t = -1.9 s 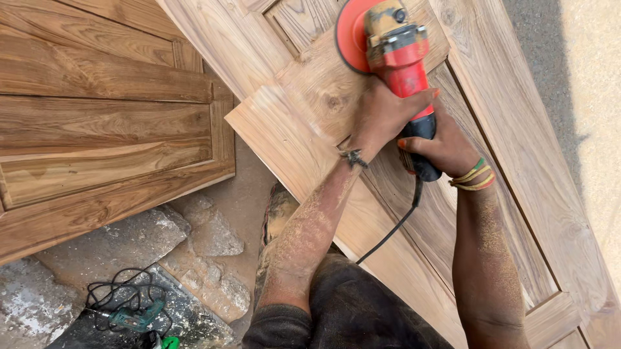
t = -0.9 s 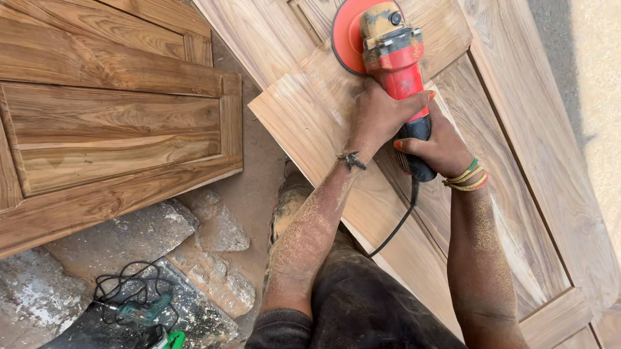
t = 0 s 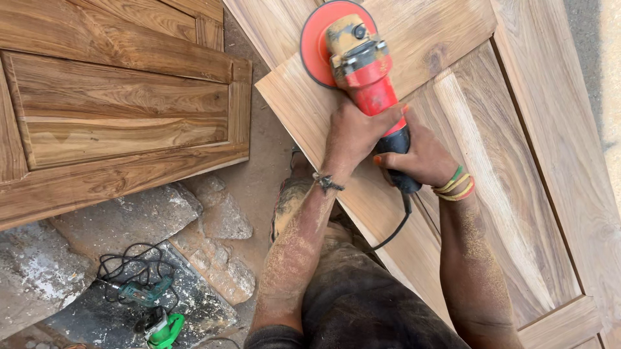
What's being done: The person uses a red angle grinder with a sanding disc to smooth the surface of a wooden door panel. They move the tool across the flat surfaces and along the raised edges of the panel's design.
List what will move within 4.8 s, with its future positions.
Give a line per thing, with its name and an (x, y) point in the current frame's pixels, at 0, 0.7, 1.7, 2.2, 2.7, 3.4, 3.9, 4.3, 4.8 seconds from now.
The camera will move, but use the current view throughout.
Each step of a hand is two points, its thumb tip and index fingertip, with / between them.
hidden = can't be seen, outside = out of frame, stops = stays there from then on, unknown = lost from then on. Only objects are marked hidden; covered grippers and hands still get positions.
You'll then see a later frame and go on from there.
red angle grinder with sanding disc: (367, 82) (468, 68) (380, 108) (385, 120) (520, 77) (360, 146) (484, 97) (454, 120) (466, 108)
left hand: (404, 105)/(370, 92) (501, 103)/(448, 84) (411, 143)/(381, 121) (420, 154)/(385, 124) (545, 118)/(486, 87) (394, 181)/(360, 150) (513, 136)/(471, 111) (491, 154)/(450, 128) (497, 143)/(455, 113)
right hand: (380, 159)/(389, 110) (457, 147)/(467, 110) (382, 187)/(393, 144) (390, 196)/(402, 155) (487, 155)/(501, 117) (368, 222)/(380, 173) (463, 172)/(479, 133) (438, 191)/(455, 157) (445, 179)/(462, 146)

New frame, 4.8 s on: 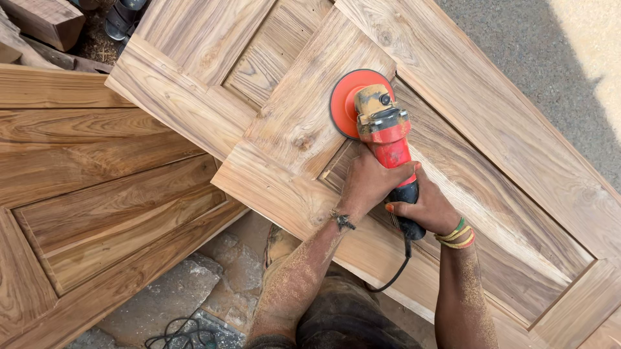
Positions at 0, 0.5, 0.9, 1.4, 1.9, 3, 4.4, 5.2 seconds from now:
red angle grinder with sanding disc: (386, 139) (391, 137) (352, 176) (301, 222) (425, 125) (300, 231) (301, 215) (383, 269)
left hand: (417, 168)/(380, 144) (422, 171)/(379, 151) (384, 209)/(348, 184) (335, 249)/(308, 225) (454, 167)/(422, 142) (330, 262)/(298, 232) (329, 247)/(299, 220) (391, 314)/(363, 263)
right hand: (392, 207)/(402, 168) (393, 211)/(403, 169) (365, 247)/(372, 210) (330, 284)/(334, 235) (420, 199)/(427, 162) (329, 292)/(333, 245) (321, 282)/(331, 232) (354, 321)/(368, 294)

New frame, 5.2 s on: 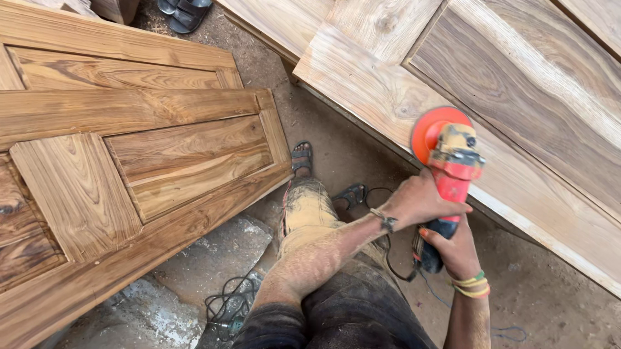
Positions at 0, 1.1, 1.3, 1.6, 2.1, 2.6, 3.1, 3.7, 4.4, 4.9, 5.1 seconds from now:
red angle grinder with sanding disc: (451, 174) (340, 127) (348, 134) (429, 199) (433, 193) (348, 106) (486, 262) (481, 224) (596, 216) (616, 263) (590, 253)
left hand: (468, 212)/(426, 179) (363, 157)/(337, 135) (372, 164)/(353, 155) (452, 235)/(415, 202) (448, 228)/(410, 195) (373, 132)/(352, 124) (498, 298)/(461, 260) (493, 259)/(485, 232) (602, 250)/(573, 207) (614, 295)/(590, 251) (588, 284)/(569, 244)
right hand: (424, 230)/(436, 207) (337, 197)/(359, 158) (350, 205)/(369, 166) (412, 261)/(433, 234) (405, 247)/(426, 226) (350, 177)/(366, 138) (449, 299)/(464, 285) (447, 266)/(486, 248) (451, 306)/(456, 292) unknown

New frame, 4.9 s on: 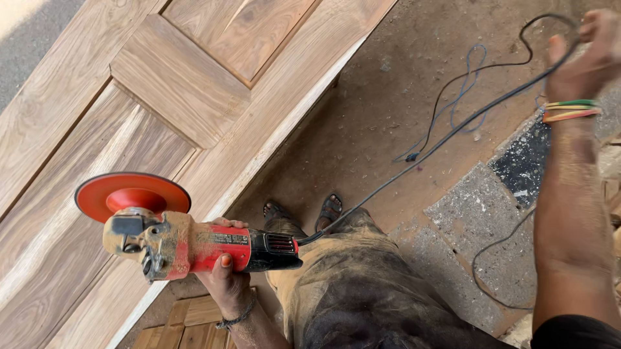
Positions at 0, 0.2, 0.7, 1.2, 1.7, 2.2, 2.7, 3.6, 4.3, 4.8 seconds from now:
red angle grinder with sanding disc: (189, 242) (199, 240) (285, 188) (208, 208) (166, 197) (176, 197) (274, 113) outside (408, 32) (203, 186)
left hand: (224, 252)/(211, 219) (236, 245)/(220, 218) (314, 209)/(300, 183) (227, 225)/(219, 206) (193, 199)/(191, 193) (203, 188)/(205, 183) (303, 110)/(296, 107) outside (452, 41)/(424, 59) (229, 189)/(227, 186)

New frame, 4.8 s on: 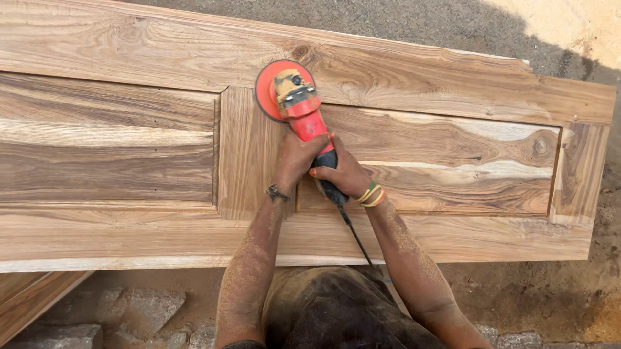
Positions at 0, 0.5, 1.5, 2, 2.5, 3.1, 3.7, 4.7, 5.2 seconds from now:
red angle grinder with sanding disc: (303, 114) (344, 103) outside (580, 110) (413, 96) (238, 70) (335, 83) (359, 54) (481, 70)
left hand: (330, 136)/(317, 131) (373, 119)/(365, 117) outside/(613, 123) (597, 139)/(551, 131) (439, 123)/(414, 117) (271, 86)/(266, 87) (360, 102)/(344, 98) (391, 65)/(376, 70) (517, 85)/(489, 87)
right hand: (316, 172)/(329, 133) (363, 162)/(370, 112) (619, 147)/outside (572, 157)/(576, 132) (412, 154)/(417, 123) (269, 134)/(274, 79) (344, 144)/(347, 106) (380, 114)/(383, 68) (491, 129)/(492, 93)

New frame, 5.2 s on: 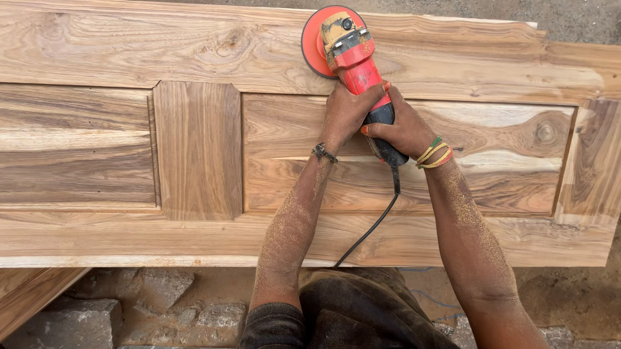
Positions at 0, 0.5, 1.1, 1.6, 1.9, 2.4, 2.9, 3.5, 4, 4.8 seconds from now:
red angle grinder with sanding disc: (357, 68) (420, 83) (517, 83) (549, 96) (492, 86) (275, 73) (230, 67) (469, 70) (520, 82) (557, 129)
left hand: (387, 86)/(371, 85) (452, 103)/(427, 96) (544, 107)/(511, 101) (568, 123)/(532, 116) (515, 117)/(475, 110) (301, 94)/(287, 90) (257, 81)/(254, 85) (500, 89)/(470, 85) (546, 101)/(500, 98) (574, 159)/(536, 150)
right hand: (366, 131)/(377, 92) (425, 145)/(436, 103) (510, 137)/(514, 108) (534, 144)/(538, 122) (479, 142)/(483, 116) (280, 136)/(288, 102) (252, 129)/(264, 83) (469, 131)/(474, 94) (516, 137)/(520, 103) (536, 174)/(539, 152)

